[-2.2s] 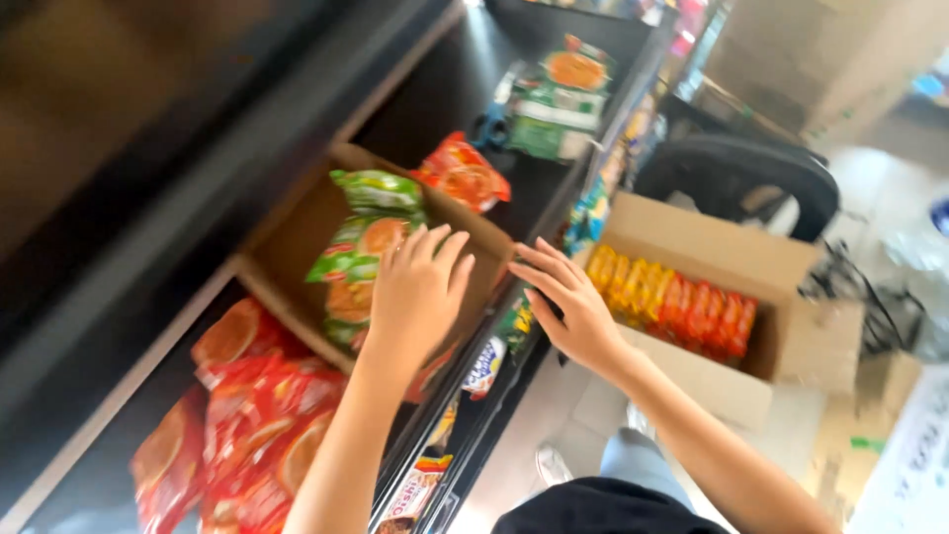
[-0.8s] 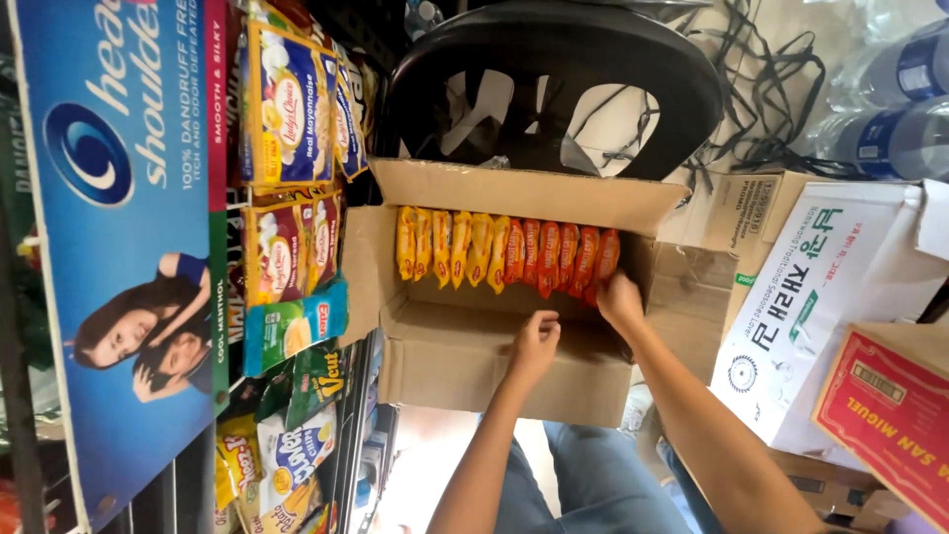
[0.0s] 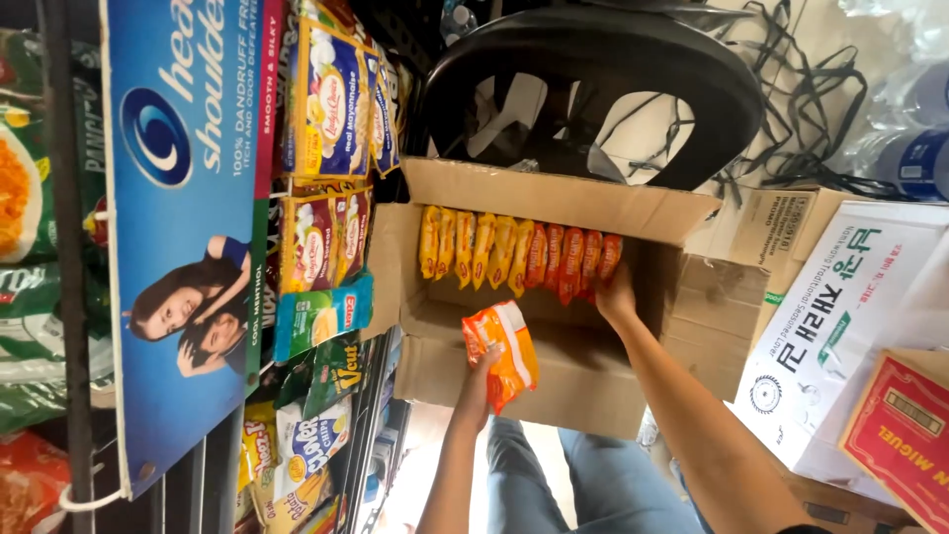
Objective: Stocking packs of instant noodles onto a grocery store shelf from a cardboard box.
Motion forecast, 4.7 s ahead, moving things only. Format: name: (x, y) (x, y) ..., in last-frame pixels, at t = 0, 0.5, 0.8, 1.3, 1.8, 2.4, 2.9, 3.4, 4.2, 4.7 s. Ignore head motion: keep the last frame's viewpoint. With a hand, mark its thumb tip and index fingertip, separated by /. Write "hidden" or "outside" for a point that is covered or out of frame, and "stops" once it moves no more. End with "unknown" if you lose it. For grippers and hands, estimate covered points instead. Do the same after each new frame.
orange noodle pack: (500, 353) (515, 415) outside outside outside outside outside outside outside outside
orange noodle pack: (608, 261) (606, 308) (540, 291) outside outside outside outside (9, 459) outside outside
left hand: (494, 350)/(501, 339) (517, 393)/(509, 360) (367, 532)/(354, 467) outside outside outside outside outside outside (19, 350)/(32, 329)
right hand: (588, 270)/(613, 254) (626, 323)/(633, 298) (589, 351)/(592, 302) outside outside outside outside (24, 493)/(10, 446) outside outside

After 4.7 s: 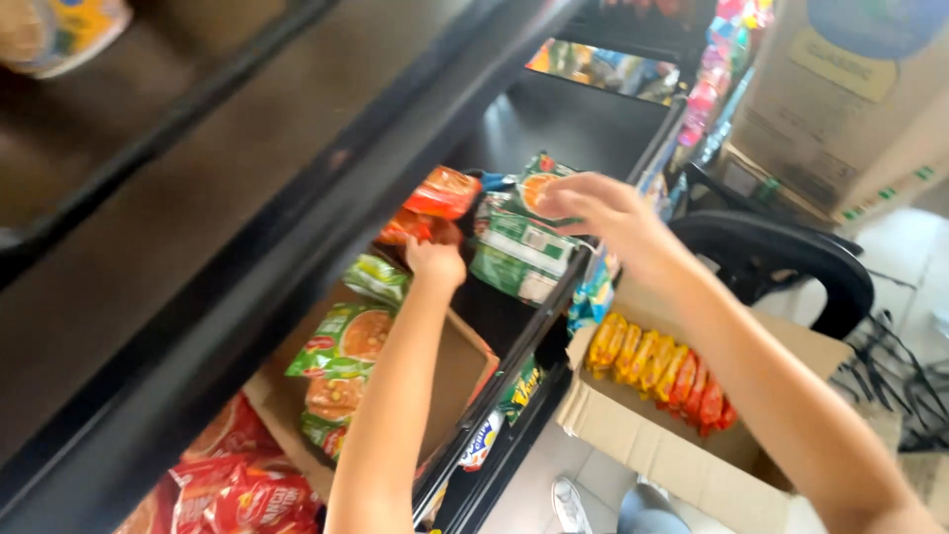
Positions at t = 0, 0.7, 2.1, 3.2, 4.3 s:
orange noodle pack: (727, 414) (727, 414) (696, 414) (661, 370) (435, 223)
orange noodle pack: (712, 400) (712, 400) (734, 408) (731, 302) (473, 184)
left hand: (453, 258)/(449, 256) (693, 419)/(669, 373) (690, 404)/(676, 403) (647, 380)/(618, 349) (422, 236)/(414, 204)
right hand: (567, 197)/(546, 191) (751, 332)/(738, 333) (731, 414)/(744, 414) (752, 326)/(749, 311) (472, 220)/(459, 169)

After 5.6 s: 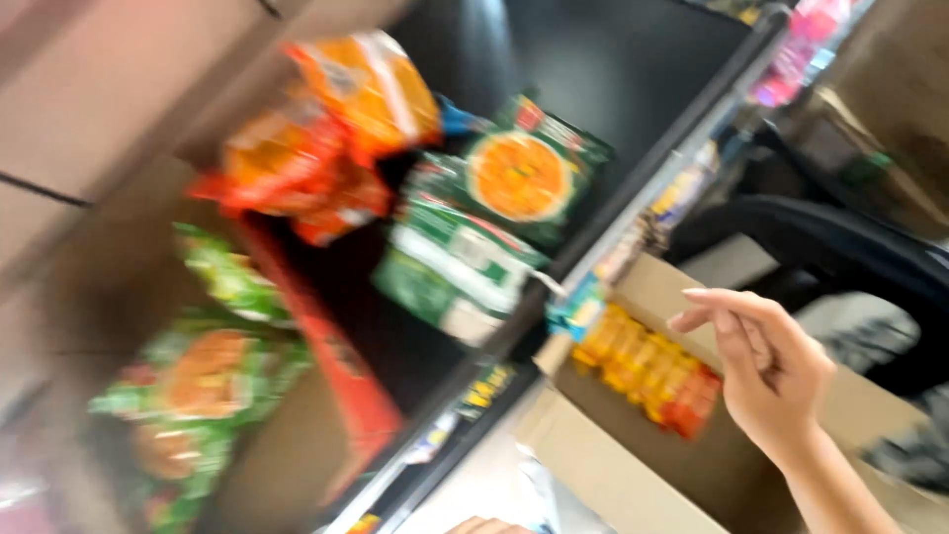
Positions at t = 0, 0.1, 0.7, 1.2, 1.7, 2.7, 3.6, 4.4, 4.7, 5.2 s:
orange noodle pack: (687, 400) (687, 400) (693, 380) (685, 405) (496, 382) (236, 122) hidden hidden hidden hidden
orange noodle pack: (701, 406) (701, 406) (711, 388) (751, 418) (793, 151) (340, 84) hidden hidden hidden (471, 96)
yellow noodle pack: (667, 386) (667, 386) (667, 386) (667, 386) (667, 386) (667, 386) (667, 386) (764, 428) (717, 425) (688, 473)
yellow noodle pack: (651, 372) (651, 372) (651, 372) (651, 372) (651, 372) (651, 372) (651, 372) (651, 372) (651, 372) (753, 415)
right hand: (723, 315)/(705, 298) (722, 340)/(712, 328) (698, 396)/(707, 394) (789, 423)/(777, 411) (886, 204)/(877, 131) (379, 145)/(333, 91) (793, 434)/(780, 423) (778, 430)/(777, 428) (760, 426)/(755, 427) (745, 418)/(748, 414)

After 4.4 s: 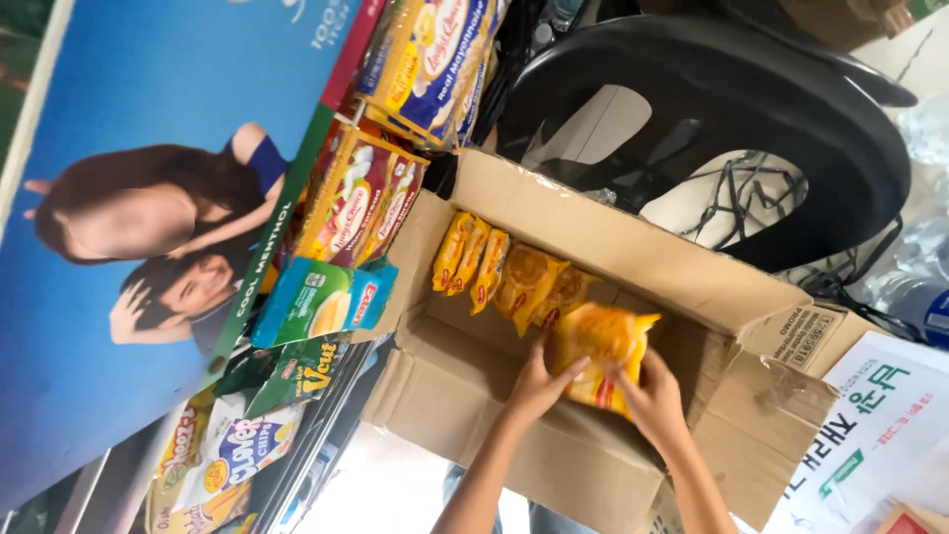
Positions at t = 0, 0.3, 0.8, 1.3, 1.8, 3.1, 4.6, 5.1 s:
yellow noodle pack: (601, 356) (536, 386) (488, 476) hidden outside outside stops
yellow noodle pack: (562, 295) (562, 295) (591, 346) hidden hidden hidden hidden hidden
yellow noodle pack: (525, 285) (525, 285) (525, 285) (525, 285) (525, 285) (525, 285) outside hidden
yellow noodle pack: (489, 268) (489, 268) (489, 268) (489, 268) (489, 268) (482, 277) (214, 270) outside
left hand: (579, 362)/(553, 343) (531, 388)/(525, 369) (469, 498)/(437, 430) unknown
right hand: (612, 362)/(615, 352) (606, 339)/(604, 336) (586, 342)/(593, 331) unknown

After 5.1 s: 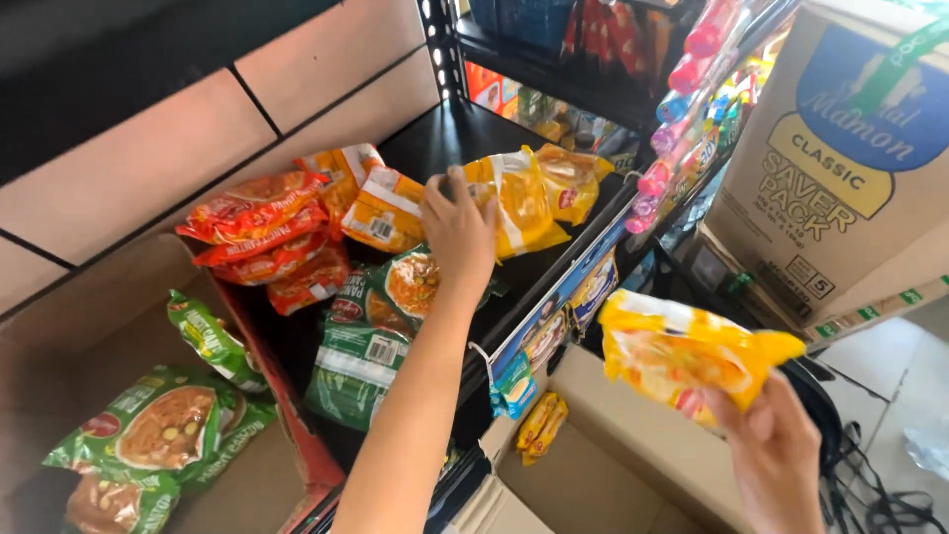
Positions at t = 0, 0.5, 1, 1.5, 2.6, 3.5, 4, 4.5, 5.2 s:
yellow noodle pack: (694, 356) (499, 138) (485, 150) (515, 163) stops
yellow noodle pack: (504, 200) (466, 192) (450, 189) (470, 190) hidden (458, 199) (458, 199) (458, 199) hidden
yellow noodle pack: (549, 429) (549, 429) (549, 429) (549, 429) (591, 467) (684, 533) (651, 260) (500, 224) (518, 222)
yellow noodle pack: (534, 423) (534, 423) (534, 423) (534, 423) (551, 429) (553, 484) (517, 473) (404, 441) (468, 174)
left hand: (493, 199)/(457, 176) (489, 229)/(457, 205) (479, 226)/(461, 204) (492, 207)/(485, 182) (579, 464)/(563, 426) (554, 504)/(537, 494) unknown
right hand: (713, 394)/(725, 355) (528, 167)/(520, 134) (506, 182)/(491, 142) (549, 196)/(541, 175) (594, 476)/(615, 479) outside (669, 305)/(712, 271) (485, 270)/(505, 237) (523, 240)/(527, 214)

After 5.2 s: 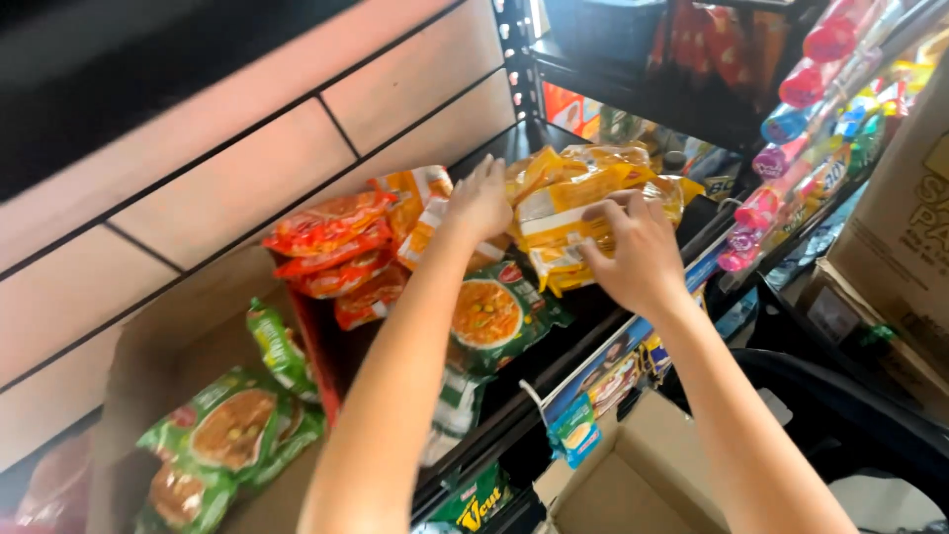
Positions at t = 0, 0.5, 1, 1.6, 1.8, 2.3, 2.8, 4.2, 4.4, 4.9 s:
yellow noodle pack: (578, 225) (497, 226) (497, 226) (497, 226) (497, 226) (497, 226) (497, 226) hidden hidden hidden
yellow noodle pack: (531, 175) (433, 180) (433, 180) (433, 180) (433, 180) (433, 180) (433, 180) (433, 180) hidden hidden
light green noodle pack: (220, 426) (220, 426) (220, 426) (220, 426) (220, 426) (253, 370) (269, 402) (206, 328) (211, 309) (200, 309)
light green noodle pack: (282, 350) (282, 350) (282, 350) (282, 350) (282, 350) (282, 350) (263, 313) (278, 324) (283, 329) (278, 332)
left hand: (497, 201)/(496, 161) (266, 456)/(271, 413) outside/(187, 517) outside (209, 494)/(206, 463) (281, 381)/(188, 357) (277, 426)/(250, 372) (193, 338)/(179, 301) (189, 321)/(179, 288) (217, 296)/(206, 290)
right hand: (582, 245)/(589, 218) (563, 400)/(516, 370) unknown

